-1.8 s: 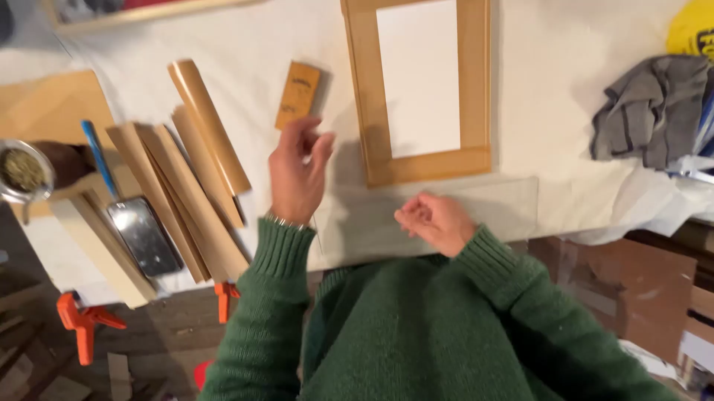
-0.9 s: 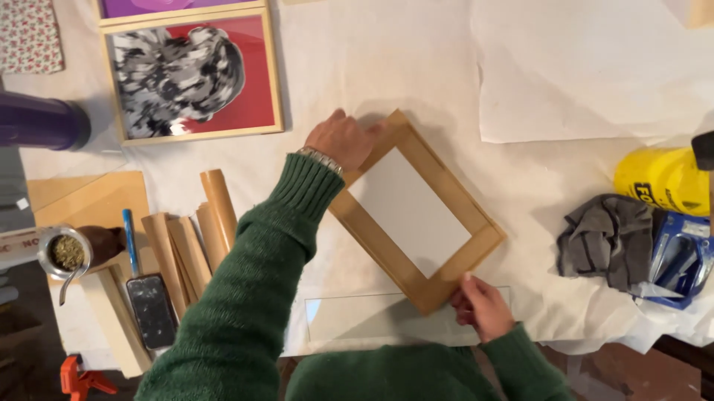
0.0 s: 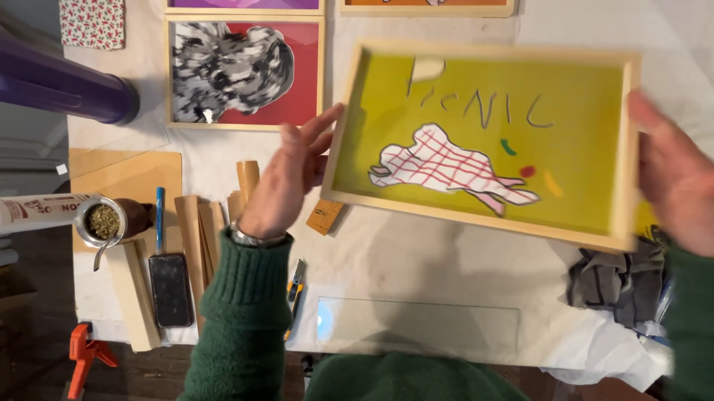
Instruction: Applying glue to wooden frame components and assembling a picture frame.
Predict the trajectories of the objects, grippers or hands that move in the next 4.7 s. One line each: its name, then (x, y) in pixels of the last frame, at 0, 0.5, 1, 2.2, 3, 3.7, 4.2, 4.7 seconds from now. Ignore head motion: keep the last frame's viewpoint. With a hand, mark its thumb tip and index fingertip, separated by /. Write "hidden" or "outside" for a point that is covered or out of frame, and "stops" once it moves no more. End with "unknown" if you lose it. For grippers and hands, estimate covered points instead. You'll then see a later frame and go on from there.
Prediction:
wooden frame with green picnic drawing: (480, 145) (431, 96) (412, 109) stops
wooden frame with purple cat drawing: hidden hidden hidden outside outside outside (636, 194) (457, 250)
left hand: (284, 124)/(339, 114) (352, 93)/(325, 86) (368, 143)/(330, 117) (449, 184)/(433, 153) outside outside (580, 302)/(545, 241) (399, 380)/(391, 326)
right hand: (670, 161)/(616, 107) (530, 102)/(541, 72) (462, 146)/(517, 100) (549, 356)/(535, 325) outside outside outside/(692, 209) (462, 292)/(425, 265)

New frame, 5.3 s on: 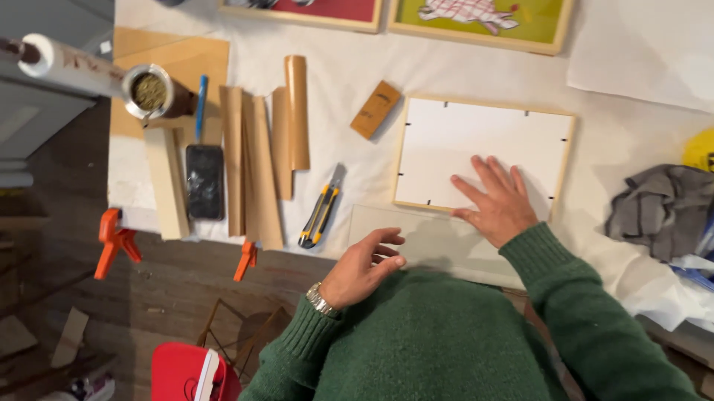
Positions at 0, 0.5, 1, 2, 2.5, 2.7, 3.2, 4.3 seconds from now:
brown paper tape strip: (266, 175) (266, 175) (258, 179) (458, 240) (449, 235) stops
left hand: (401, 260)/(396, 230) (379, 317)/(376, 302) (353, 339)/(348, 323) (366, 267)/(361, 253) (385, 243)/(378, 228) (381, 236)/(374, 229) (412, 235)/(399, 227) (326, 225)/(312, 198)
right hand: (452, 219)/(451, 179) (343, 375)/(322, 334) (285, 257)/(285, 249) (537, 263)/(530, 263) (567, 267)/(567, 266) outside outside unknown

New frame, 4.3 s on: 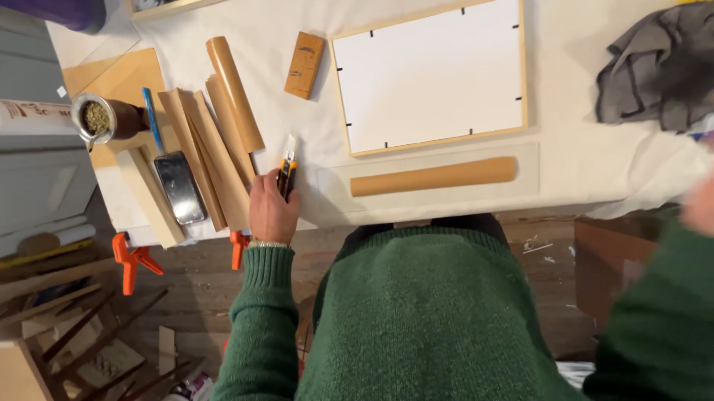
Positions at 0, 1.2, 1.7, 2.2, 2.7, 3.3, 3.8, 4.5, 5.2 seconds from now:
foam brush with wooden handle: hidden (416, 182) (492, 160) (507, 177) (317, 209) (386, 165) (346, 181) (377, 173) outside
yellow and black utility knife: (287, 173) (321, 194) (318, 193) (318, 192) (266, 168) (271, 175) (277, 167) (280, 158) (266, 170)
left hand: (296, 192)/(275, 170) (305, 209)/(318, 188) (303, 208)/(315, 187) (305, 208)/(316, 184) (261, 187)/(260, 159) (269, 193)/(256, 163) (276, 185)/(261, 159) (274, 176)/(269, 161) (296, 176)/(289, 165)

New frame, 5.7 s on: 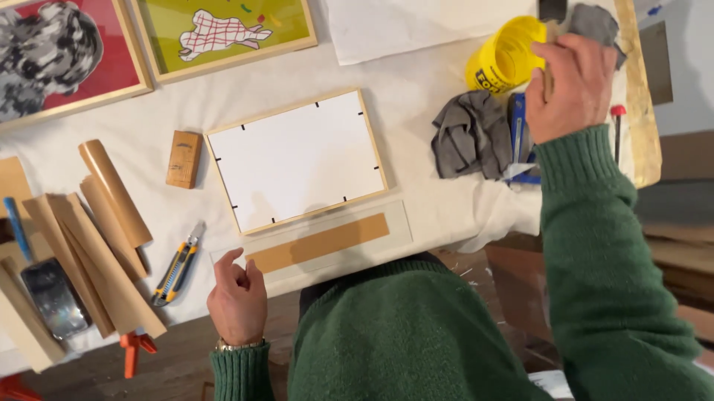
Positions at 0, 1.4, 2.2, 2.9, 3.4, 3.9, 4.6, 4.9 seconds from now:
brown paper tape strip: (318, 244) (318, 244) (318, 244) (318, 244) (318, 244) (310, 243) (315, 250) (292, 268)
foam brush with wooden handle: (550, 39) (445, 90) (445, 90) (445, 90) (445, 90) hidden hidden hidden
left hand: (252, 263)/(238, 253) (227, 269)/(212, 260) (214, 269)/(200, 259) (211, 267)/(197, 256) (210, 262)/(199, 249) (209, 260)/(198, 245) (310, 294)/(298, 304) (334, 290)/(327, 290)
right hand: (543, 79)/(541, 58) (403, 223)/(405, 222) (387, 227)/(393, 236) (385, 227)/(393, 233) (387, 224)/(394, 231) (389, 233)/(397, 235) (400, 228)/(392, 223) (382, 236)/(372, 230)

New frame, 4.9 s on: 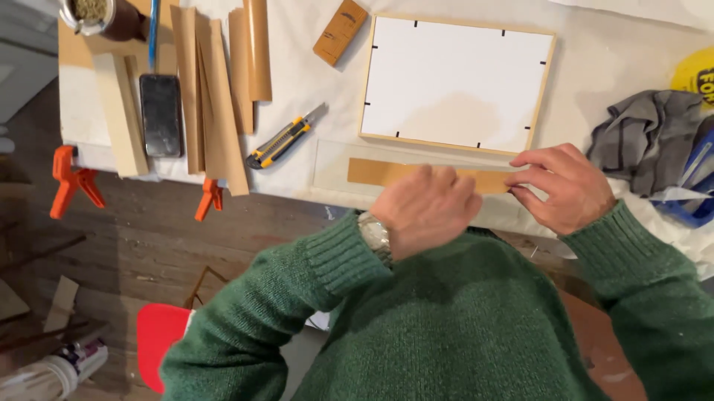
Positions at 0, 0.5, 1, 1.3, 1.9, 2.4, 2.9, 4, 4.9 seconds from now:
brown paper tape strip: (430, 175) (421, 178) (440, 185) (456, 140) (456, 134) (455, 131) (453, 131) (456, 131) (449, 138)
left hand: (450, 218)/(441, 215) (439, 203)/(437, 194) (355, 177)/(357, 169) (369, 132)/(364, 133) (376, 118)/(367, 118) (422, 183)/(409, 133) (430, 179)/(405, 130) (421, 172)/(396, 126) (516, 210)/(501, 159)
right hand: (515, 191)/(513, 180) (507, 197)/(503, 190) (533, 185)/(539, 175) (540, 148)/(543, 147) (530, 146)/(537, 145) (532, 145)/(539, 144) (531, 145)/(537, 144) (532, 145)/(538, 144) (534, 151)/(538, 149)

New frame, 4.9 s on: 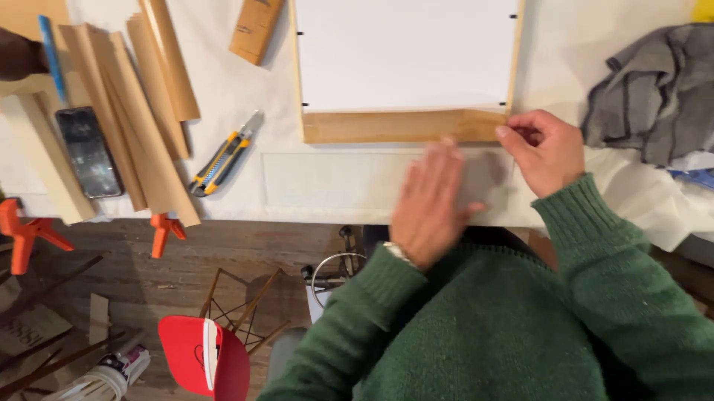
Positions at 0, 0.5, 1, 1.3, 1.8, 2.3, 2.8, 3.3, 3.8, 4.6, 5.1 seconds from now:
gray striped rag: (653, 91) (653, 91) (653, 91) (653, 91) (653, 91) (653, 91) (653, 91) (662, 82) (632, 101) (478, 157) (388, 127)
left hand: (483, 208)/(458, 151) (460, 190)/(432, 136) (471, 189)/(438, 136) (481, 189)/(455, 135) (491, 194)/(464, 138) (468, 206)/(442, 151) (293, 210)/(242, 181) (465, 184)/(425, 128) (505, 184)/(473, 122) (287, 91)/(286, 109) (294, 83)/(291, 105)
right hand: (502, 131)/(509, 126) (500, 130)/(506, 128) (504, 132)/(521, 125) (493, 134)/(520, 124) (500, 137)/(521, 125) (499, 140)/(529, 119) (600, 156)/(625, 142) (597, 102)/(678, 87) (630, 112)/(648, 113) (489, 167)/(502, 138) (375, 148)/(380, 132)

